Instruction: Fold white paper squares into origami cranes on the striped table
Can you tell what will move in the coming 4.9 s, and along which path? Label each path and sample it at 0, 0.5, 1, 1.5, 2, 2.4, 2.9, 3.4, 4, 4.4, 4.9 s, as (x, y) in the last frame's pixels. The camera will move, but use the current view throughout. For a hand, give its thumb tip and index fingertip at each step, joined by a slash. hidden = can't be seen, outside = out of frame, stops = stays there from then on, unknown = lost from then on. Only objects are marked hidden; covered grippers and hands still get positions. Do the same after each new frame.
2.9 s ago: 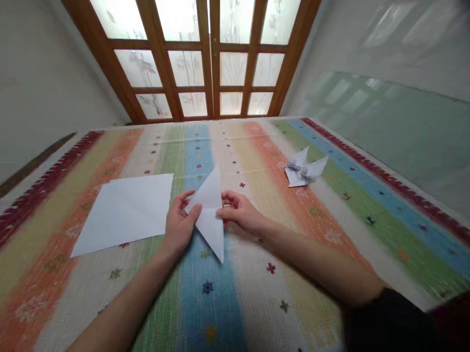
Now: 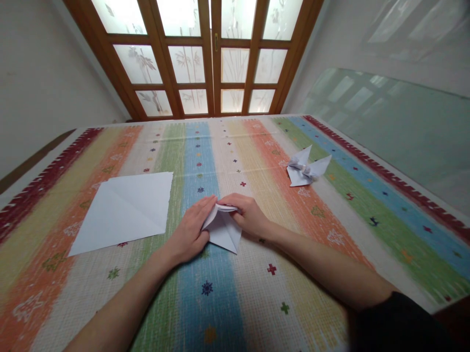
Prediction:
left hand: (204, 231)/(219, 200) (212, 236)/(227, 213) (220, 243)/(225, 216) (216, 240)/(225, 219) (221, 241)/(227, 217) (222, 241)/(221, 210) (223, 244)/(220, 205) (223, 243)/(220, 207) (224, 250)/(220, 208) (222, 250)/(221, 208) (220, 253)/(220, 210)
right hand: (232, 212)/(214, 208) (238, 219)/(223, 217) (237, 236)/(226, 223) (241, 243)/(230, 222) (240, 238)/(236, 222) (239, 241)/(243, 227) (215, 259)/(211, 209) (222, 256)/(221, 212) (233, 247)/(232, 213) (238, 254)/(228, 213) (236, 209)/(225, 213)

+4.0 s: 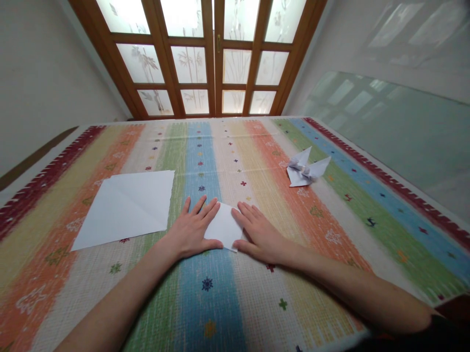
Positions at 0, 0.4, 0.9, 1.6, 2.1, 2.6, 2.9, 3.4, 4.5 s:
folded white origami paper: (224, 226) (223, 225) (227, 222) (228, 218) stops
left hand: (224, 247)/(220, 207) (222, 248)/(221, 206) (220, 251)/(220, 208) (221, 237)/(220, 235) (221, 220)/(218, 227) (223, 229)/(220, 231) (219, 229)/(217, 230) (218, 221)/(211, 227) (217, 217)/(211, 227)
right hand: (232, 245)/(232, 212) (237, 252)/(229, 211) (236, 208)/(225, 211) (243, 241)/(237, 234) (245, 234)/(249, 237) (243, 232)/(245, 233) (238, 234)/(244, 232) (241, 223)/(244, 226) (246, 223)/(246, 225)

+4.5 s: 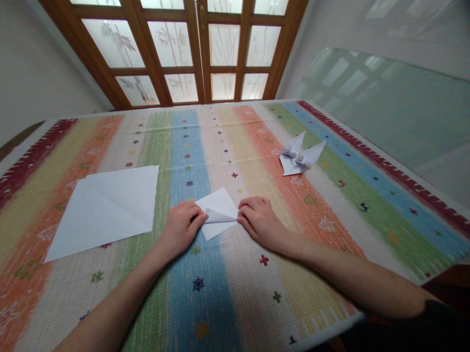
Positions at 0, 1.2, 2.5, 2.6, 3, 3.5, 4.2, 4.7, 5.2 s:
left hand: (206, 214)/(201, 224) (207, 219)/(200, 226) (208, 214)/(201, 224) (207, 214)/(202, 223) (206, 216)/(201, 214) (234, 265)/(233, 222) (234, 263)/(232, 221) (224, 261)/(224, 219) (203, 251)/(206, 216)
right hand: (238, 217)/(238, 219) (236, 219)/(238, 220) (233, 218)/(239, 219) (233, 217)/(239, 218) (233, 216)/(240, 218) (234, 216)/(239, 218) (244, 218)/(241, 215) (240, 236)/(236, 223) (241, 237)/(237, 224)

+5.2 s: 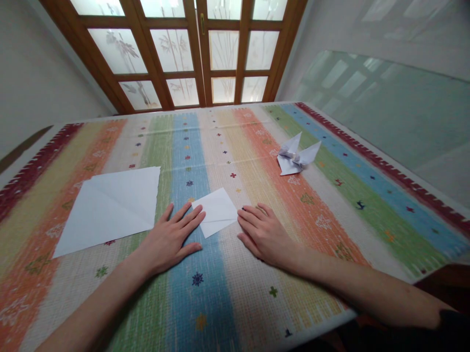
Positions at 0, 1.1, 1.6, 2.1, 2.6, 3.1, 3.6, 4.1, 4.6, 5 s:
left hand: (202, 248)/(206, 215) (203, 220)/(200, 226) (213, 226)/(218, 218) (239, 270)/(233, 220) (237, 267)/(232, 220) (227, 252)/(226, 222) (206, 223)/(211, 209) (196, 222)/(203, 208) (195, 223)/(204, 210) (196, 231)/(204, 210)
right hand: (239, 234)/(236, 222) (238, 234)/(235, 221) (238, 234)/(236, 222) (238, 227)/(234, 217) (218, 195)/(211, 187) (219, 194)/(216, 194) (230, 206)/(223, 206) (224, 224)/(215, 217) (221, 217)/(216, 216) (214, 211)/(216, 213)

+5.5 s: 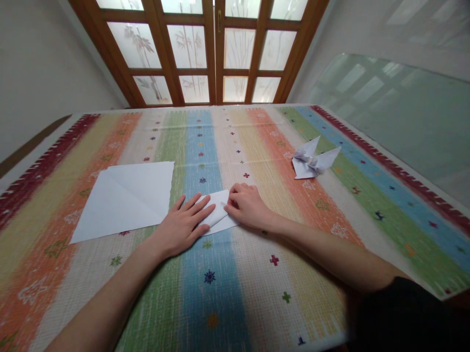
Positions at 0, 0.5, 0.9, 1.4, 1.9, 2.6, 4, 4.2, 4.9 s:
left hand: (209, 226)/(215, 207) (209, 230)/(219, 213) (207, 223)/(217, 216) (216, 260)/(222, 222) (207, 275)/(215, 233) (201, 266)/(212, 236) (209, 286)/(217, 235) (196, 293)/(207, 254) (202, 235)/(197, 232)
right hand: (225, 206)/(231, 210) (225, 205)/(231, 209) (224, 205)/(230, 209) (223, 205)/(229, 207) (225, 204)/(229, 205) (225, 203)/(229, 205) (219, 252)/(211, 207) (219, 255)/(210, 207) (216, 221)/(211, 210)

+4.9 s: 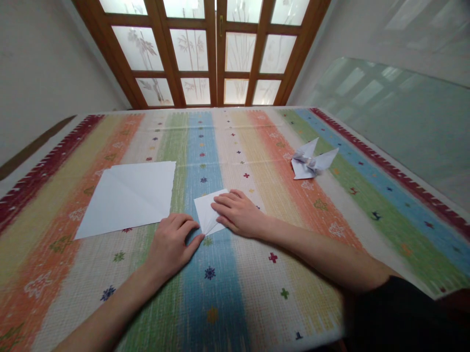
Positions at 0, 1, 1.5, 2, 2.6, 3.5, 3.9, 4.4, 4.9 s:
folded white origami paper: (211, 211) (218, 215) (219, 215) (220, 215) (228, 215) (233, 212) (229, 210) (228, 210) (226, 205)
left hand: (203, 232)/(198, 229) (215, 253)/(211, 234) (211, 251)/(209, 235) (210, 251)/(211, 234) (220, 254)/(221, 223) (220, 218)/(220, 225) (216, 207)/(206, 213) (223, 227)/(216, 227) (218, 214)/(212, 219)
right hand: (217, 220)/(212, 209) (220, 220)/(226, 222) (221, 220)/(225, 222) (224, 220)/(225, 220) (241, 217)/(234, 205) (242, 213)/(237, 210) (229, 199)/(236, 199) (242, 254)/(229, 220) (237, 210)/(243, 216)

